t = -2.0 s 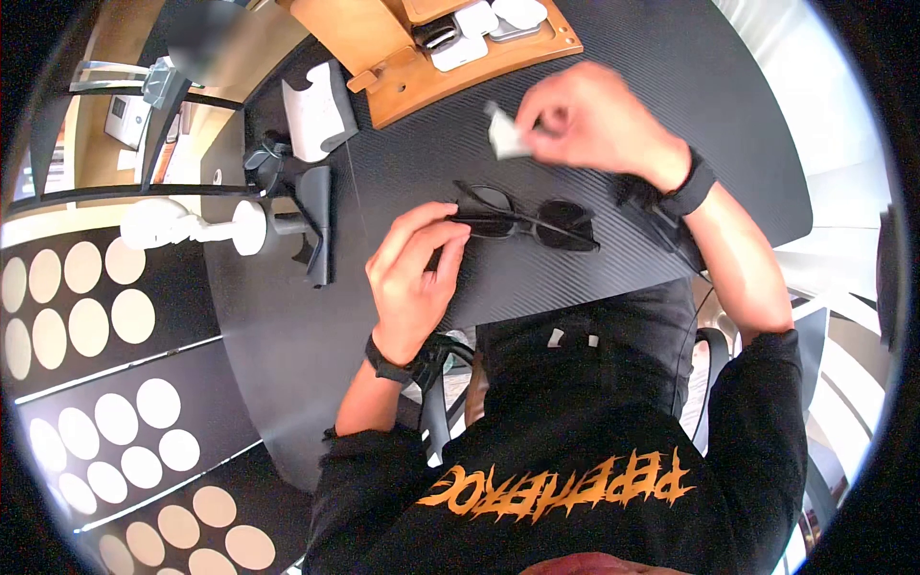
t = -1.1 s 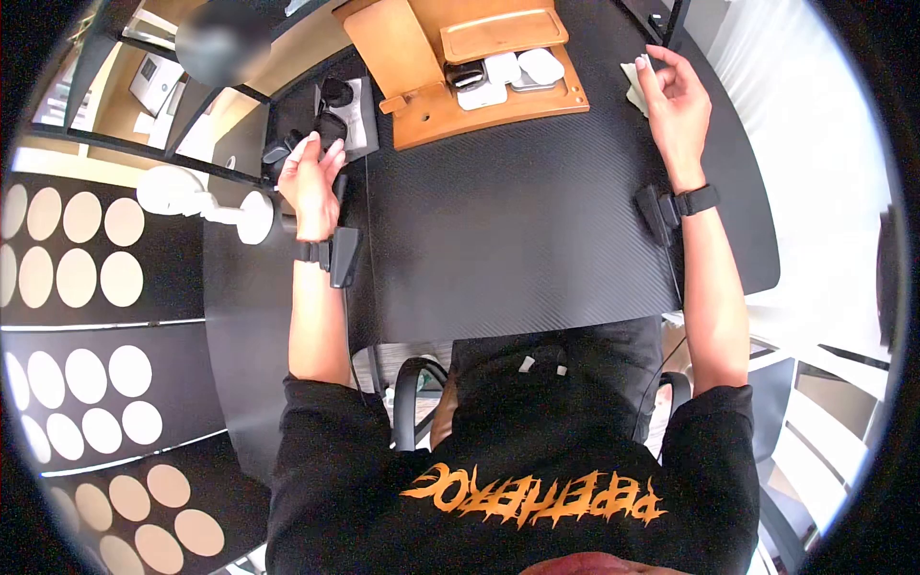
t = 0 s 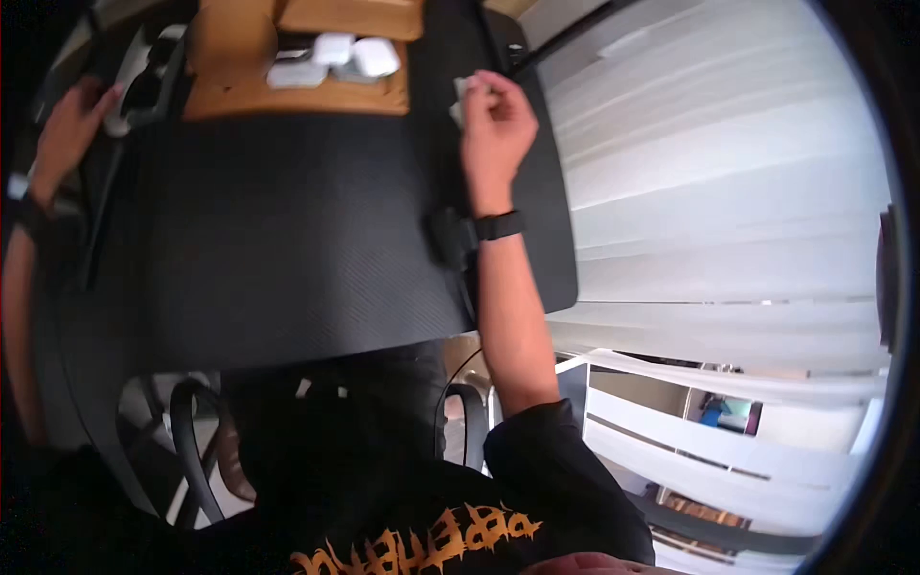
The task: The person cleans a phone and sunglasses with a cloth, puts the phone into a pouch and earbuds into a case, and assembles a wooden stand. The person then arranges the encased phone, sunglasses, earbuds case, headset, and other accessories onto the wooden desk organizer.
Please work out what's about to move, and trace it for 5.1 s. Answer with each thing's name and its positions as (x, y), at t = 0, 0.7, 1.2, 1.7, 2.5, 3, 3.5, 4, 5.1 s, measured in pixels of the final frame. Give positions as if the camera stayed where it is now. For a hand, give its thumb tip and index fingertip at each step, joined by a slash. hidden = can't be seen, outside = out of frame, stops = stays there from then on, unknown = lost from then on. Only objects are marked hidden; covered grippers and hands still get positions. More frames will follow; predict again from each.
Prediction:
pale yellow cleaning cloth: (463, 101) (459, 105) (464, 101) (469, 100) (477, 86) (478, 83) (473, 99) (470, 111) (251, 192)
gray folding glasses case: (147, 81) (154, 69) (116, 45) (216, 5) outside (338, 4) stops
black smartphone: hidden hidden hidden hidden hidden hidden (87, 200) (152, 202) (246, 232)
dark leather phone pouch: (77, 203) (77, 203) (77, 203) (77, 203) (77, 203) (95, 182) (105, 225) hidden (95, 343)
left hand: (115, 87)/(99, 89) (164, 116)/(126, 70) (100, 62)/(115, 65) (177, 77)/(170, 35) (316, 18)/outside (102, 189)/(66, 165) (96, 244)/(62, 191) (138, 268)/(135, 190) (169, 204)/(257, 210)
right hand: (471, 82)/(477, 77) (471, 79)/(473, 73) (471, 81)/(473, 74) (471, 80)/(474, 75) (462, 84)/(466, 93) (443, 81)/(435, 84) (433, 90)/(441, 85) (471, 133)/(475, 123) (261, 165)/(260, 145)

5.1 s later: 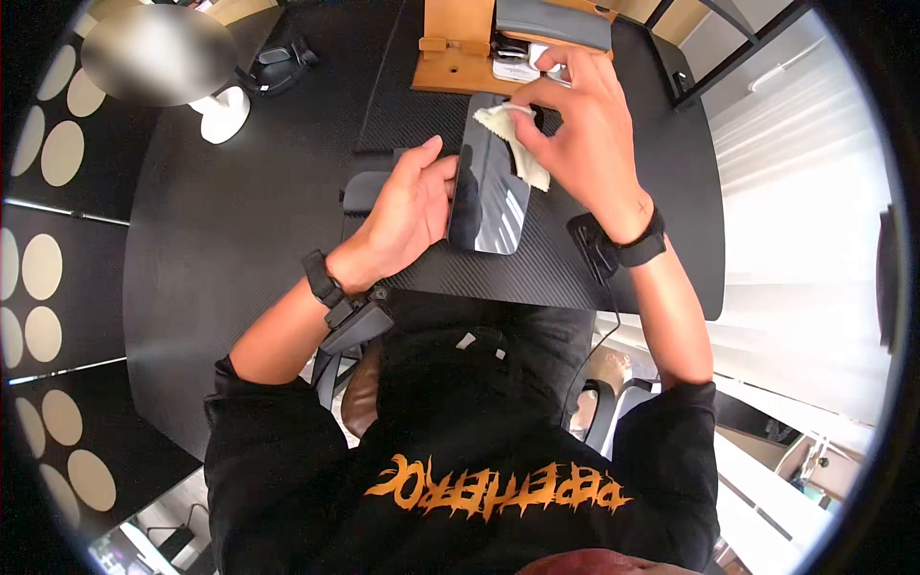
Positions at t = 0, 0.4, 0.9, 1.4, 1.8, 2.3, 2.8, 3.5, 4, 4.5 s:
pale yellow cleaning cloth: (517, 141) (530, 157) (527, 159) (559, 129) (494, 182) (513, 157) (602, 139) (613, 133) stops
black smartphone: (492, 175) (492, 166) (503, 172) (497, 187) (475, 172) (496, 188) (474, 198) (327, 132) (434, 150) (475, 186)
dark leather phone pouch: (377, 185) (377, 185) (377, 185) (377, 185) (377, 185) (377, 185) (377, 185) (426, 174) (506, 171) (492, 216)
left hand: (432, 136)/(499, 163) (432, 130)/(497, 157) (450, 132)/(511, 160) (482, 157)/(512, 163) (468, 140)/(521, 168) (475, 145)/(534, 198) (450, 154)/(510, 200) (316, 107)/(351, 122) (419, 133)/(458, 147) (469, 182)/(480, 188)
right hand: (519, 127)/(521, 112) (544, 145)/(546, 132) (535, 151)/(538, 137) (575, 122)/(580, 108) (514, 212)/(514, 198) (535, 187)/(535, 171) (628, 132)/(630, 117) (474, 212)/(468, 198) (522, 200)/(518, 188) (527, 201)/(520, 185)

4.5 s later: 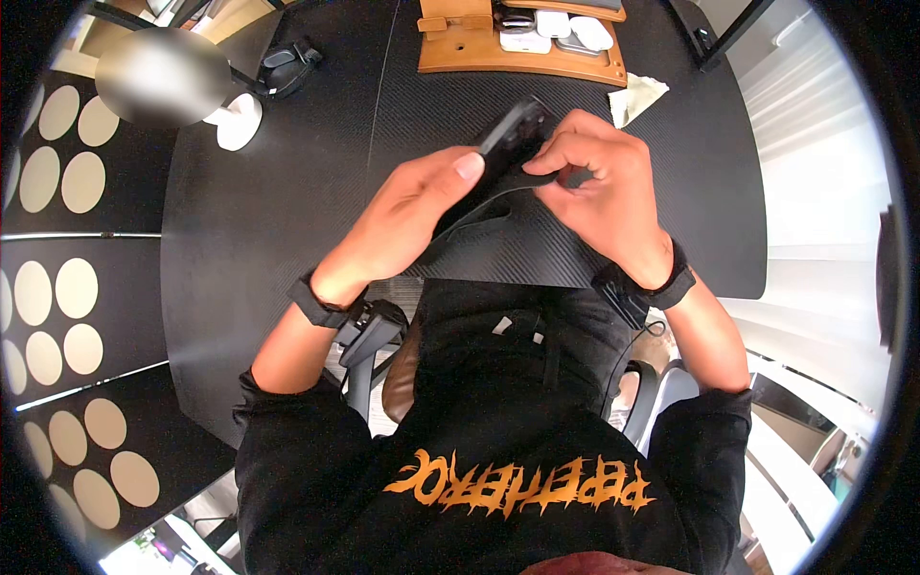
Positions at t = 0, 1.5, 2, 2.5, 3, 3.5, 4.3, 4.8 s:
black smartphone: (486, 168) (549, 177) (550, 159) (536, 177) (530, 179) (530, 186) (539, 186) (539, 186)
dark leather phone pouch: (474, 208) (500, 188) (515, 172) (487, 185) (480, 195) (500, 188) (612, 177) (613, 180)
left hand: (476, 165)/(494, 169) (482, 176)/(454, 117) (484, 159)/(460, 107) (488, 160)/(467, 110) (489, 163)/(472, 113) (497, 159)/(478, 128) (62, 382)/(82, 401) (60, 367)/(77, 393)
right hand: (545, 179)/(535, 162) (586, 163)/(597, 205) (585, 151)/(617, 193) (562, 167)/(568, 199) (552, 164)/(567, 198) (539, 149)/(561, 189) (560, 161)/(582, 211) (557, 165)/(569, 207)

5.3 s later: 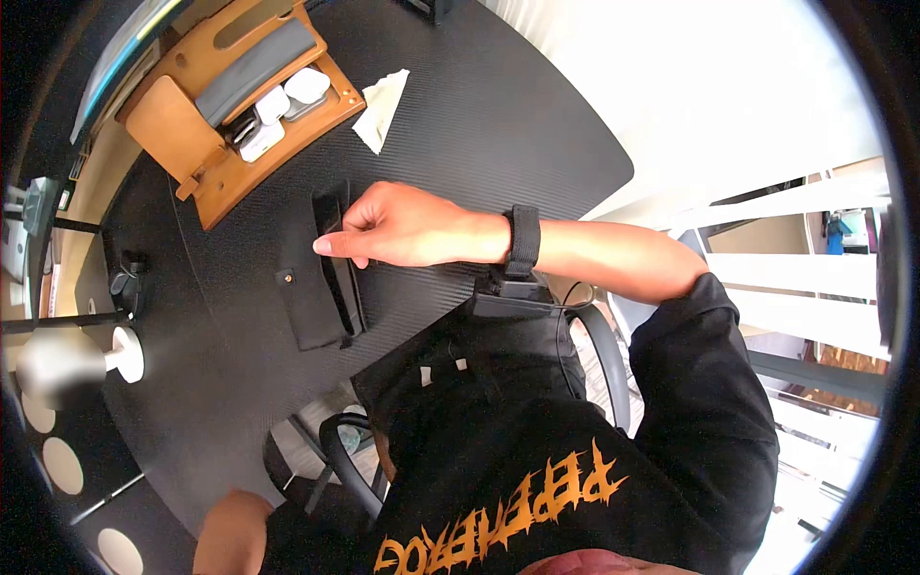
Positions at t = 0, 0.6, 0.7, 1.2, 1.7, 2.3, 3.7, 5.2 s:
dark leather phone pouch: (315, 273) (318, 269) (318, 268) (317, 275) (303, 283) (306, 281) (308, 282) (307, 293)
right hand: (318, 249)/(372, 265) (320, 249)/(373, 265) (320, 247)/(373, 265) (322, 249)/(371, 264) (318, 246)/(372, 266) (321, 241)/(373, 264) (345, 248)/(344, 233) (309, 252)/(303, 245)

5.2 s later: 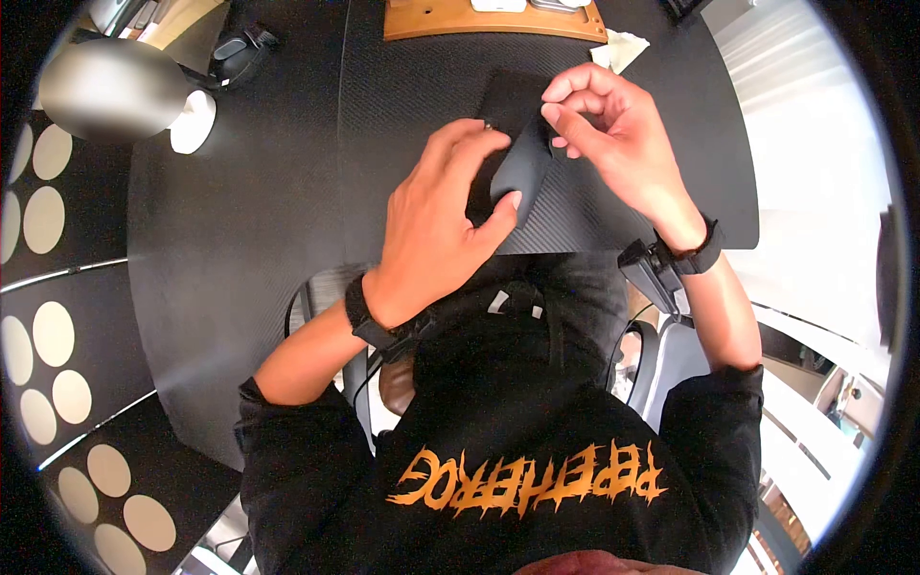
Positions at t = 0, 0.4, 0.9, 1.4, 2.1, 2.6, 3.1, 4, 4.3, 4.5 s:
dark leather phone pouch: (515, 148) (519, 148) (515, 148) (513, 145) (517, 147) (518, 147) (517, 138) (425, 24) (396, 13) (402, 23)
left hand: (506, 199)/(493, 133) (502, 204)/(495, 168) (502, 204)/(489, 160) (503, 205)/(490, 152) (503, 204)/(489, 152) (506, 192)/(491, 127) (517, 194)/(471, 108) (410, 10)/(392, 8) (377, 3)/(361, 1) (383, 8)/(366, 7)
right hand: (548, 115)/(543, 105) (517, 158)/(519, 130) (518, 147)/(524, 121) (505, 144)/(515, 128) (510, 140)/(509, 122) (515, 141)/(509, 120) (601, 368)/(603, 354) (740, 270)/(753, 264) (742, 288)/(757, 291) (721, 277)/(740, 280)

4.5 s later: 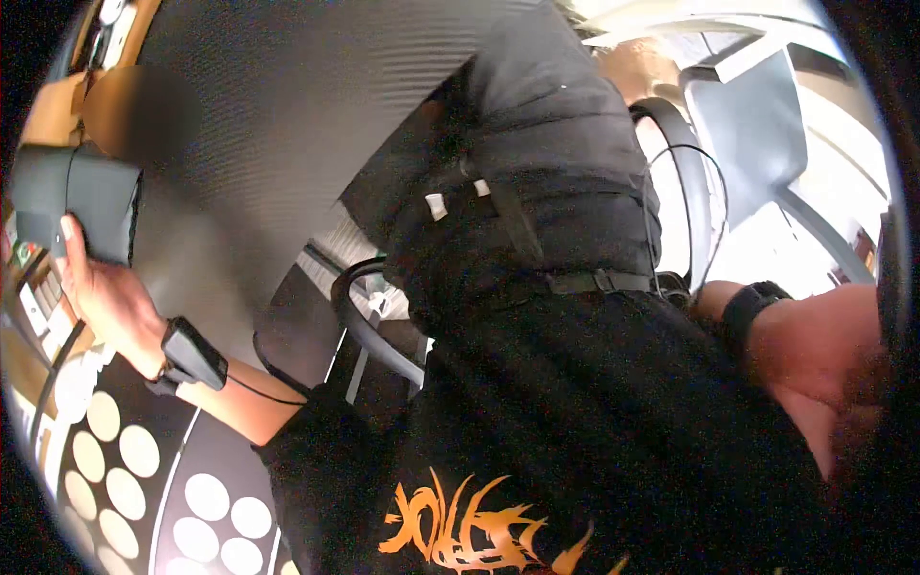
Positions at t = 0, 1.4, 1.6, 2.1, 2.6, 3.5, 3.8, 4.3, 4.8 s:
black headset with strap: (104, 253) (104, 253) (104, 253) (104, 253) (104, 253) (104, 253) (104, 253) (108, 251) (66, 278)

